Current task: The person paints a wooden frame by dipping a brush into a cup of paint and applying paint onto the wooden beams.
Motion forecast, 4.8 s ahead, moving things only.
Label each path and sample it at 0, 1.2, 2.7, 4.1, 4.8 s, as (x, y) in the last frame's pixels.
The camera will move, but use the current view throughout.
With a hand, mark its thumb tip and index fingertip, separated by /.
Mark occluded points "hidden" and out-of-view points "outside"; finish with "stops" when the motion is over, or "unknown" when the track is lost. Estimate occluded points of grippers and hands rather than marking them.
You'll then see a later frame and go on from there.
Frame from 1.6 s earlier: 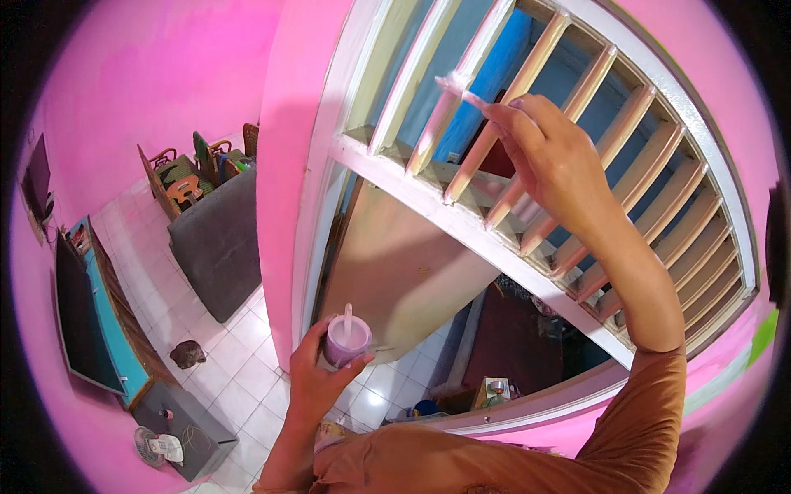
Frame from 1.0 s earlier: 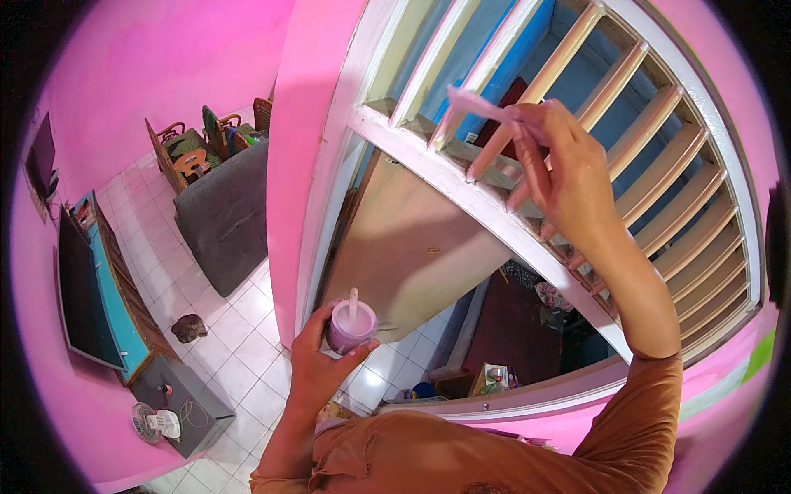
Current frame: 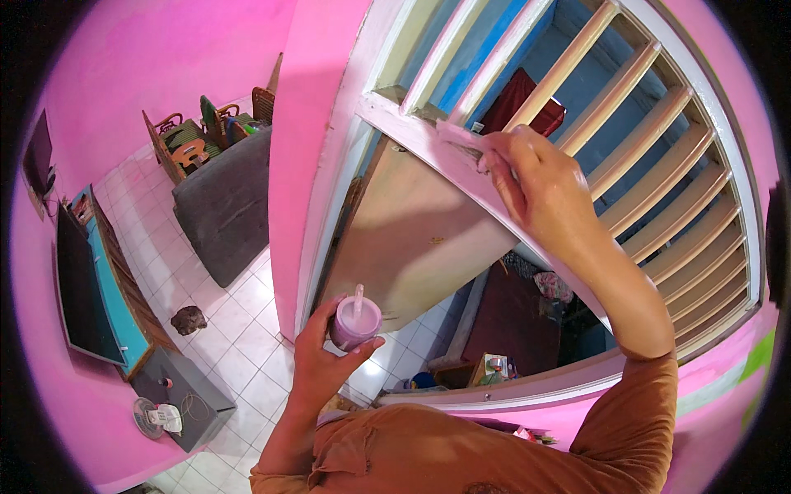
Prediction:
small paintbrush: (476, 142) (497, 147) (548, 36) hidden outside
left hand: (379, 342)/(343, 300) (388, 343)/(362, 300) (387, 343)/(362, 300) (382, 342)/(356, 299) (389, 340)/(362, 300)
right hand: (506, 157)/(498, 134) (508, 150)/(513, 141) (568, 31)/(577, 29) outside outside

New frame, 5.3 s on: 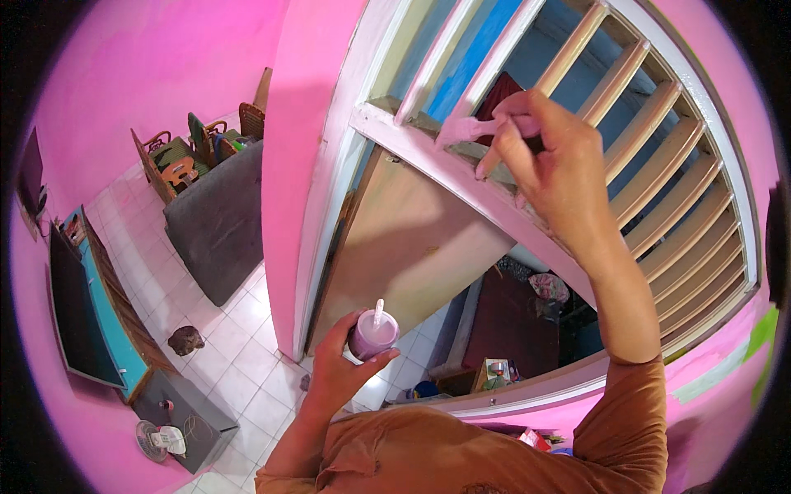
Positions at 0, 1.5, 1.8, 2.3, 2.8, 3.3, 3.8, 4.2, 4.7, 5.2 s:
small paintbrush: (489, 127) (482, 320) (487, 327) (482, 333) (464, 327) (421, 316) (386, 309) (366, 315) (358, 329) (364, 289)
cup of paint with stirrer: (374, 335) (386, 340) (393, 343) (398, 351) (395, 359) (348, 362) (306, 335) (312, 340) (313, 349) (313, 338)
left hand: (395, 353)/(366, 314) (403, 356)/(380, 318) (408, 360)/(388, 322) (411, 367)/(393, 331) (414, 373)/(387, 340) (371, 374)/(336, 340) (332, 351)/(290, 315) (338, 350)/(299, 317) (339, 361)/(300, 327) (339, 349)/(297, 317)
right hand: (498, 123)/(506, 118) (508, 337)/(504, 328) (506, 343)/(506, 333) (501, 348)/(502, 337) (491, 333)/(486, 322) (465, 312)/(451, 311) (433, 295)/(418, 291) (382, 301)/(374, 292) (365, 322)/(359, 315) (390, 260)/(374, 262)

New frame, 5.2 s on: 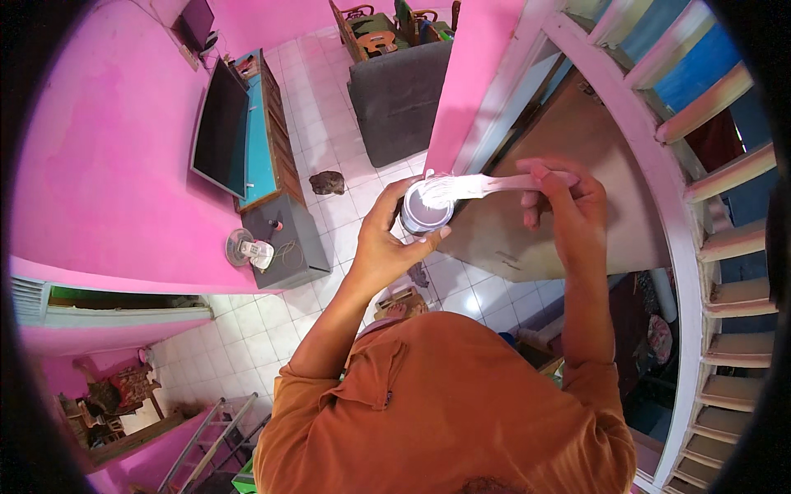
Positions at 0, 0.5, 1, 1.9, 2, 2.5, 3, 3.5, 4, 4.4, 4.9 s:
small paintbrush: (497, 184) (508, 186) (511, 159) (570, 97) (575, 75) (600, 17) outside outside outside outside outside
cup of paint with stirrer: (426, 207) (442, 189) (453, 160) (485, 100) (473, 105) (404, 163) (364, 205) (355, 214) (358, 217) (360, 218) (366, 221)
left hand: (445, 232)/(422, 181) (459, 213)/(435, 158) (476, 186)/(447, 131) (508, 127)/(486, 80) (495, 129)/(475, 83) (428, 183)/(405, 143) (388, 221)/(365, 186) (377, 226)/(354, 195) (381, 231)/(360, 200) (383, 235)/(363, 204) (387, 239)/(365, 204)
right hand: (536, 170)/(521, 165) (560, 179)/(547, 177) (571, 170)/(562, 175) (608, 143)/(581, 115) (611, 122)/(586, 93) (589, 43)/(597, 25) outside outside outside outside outside

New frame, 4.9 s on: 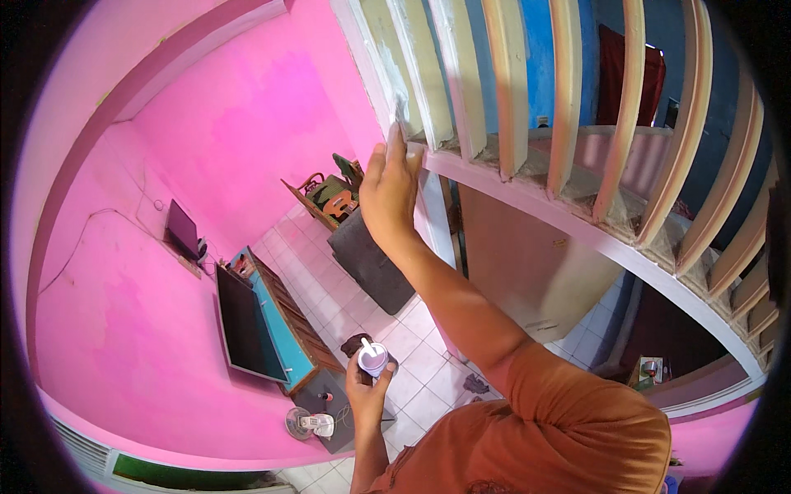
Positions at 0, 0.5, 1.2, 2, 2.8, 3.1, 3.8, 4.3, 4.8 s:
small paintbrush: (398, 121) (400, 147) (403, 153) (387, 79) (377, 29) (374, 24) (348, 25) (346, 35) (342, 36)
cup of paint with stirrer: (373, 359) (372, 364) (372, 368) (373, 367) (373, 366) (375, 367) (372, 373) stops
left hand: (392, 365)/(368, 349) (391, 369)/(366, 352) (391, 372)/(368, 358) (393, 372)/(369, 356) (393, 371)/(370, 356) (395, 371)/(372, 355) (393, 377)/(368, 363) stops
right hand: (376, 151)/(400, 121) (383, 176)/(405, 148) (384, 187)/(407, 156) (364, 110)/(389, 84) (383, 41)/(382, 26) (384, 33)/(370, 33) (345, 35)/(332, 42) (342, 39)/(334, 44) (334, 41)/(316, 51)

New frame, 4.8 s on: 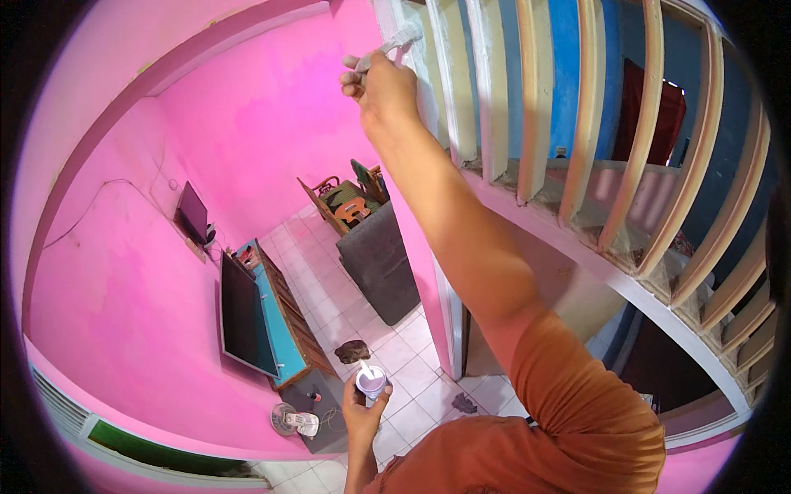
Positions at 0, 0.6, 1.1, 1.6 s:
small paintbrush: (383, 49) (393, 99) (389, 109) (402, 147)
right hand: (375, 53)/(357, 60) (388, 100)/(373, 107) (381, 108)/(368, 115) (396, 151)/(383, 160)

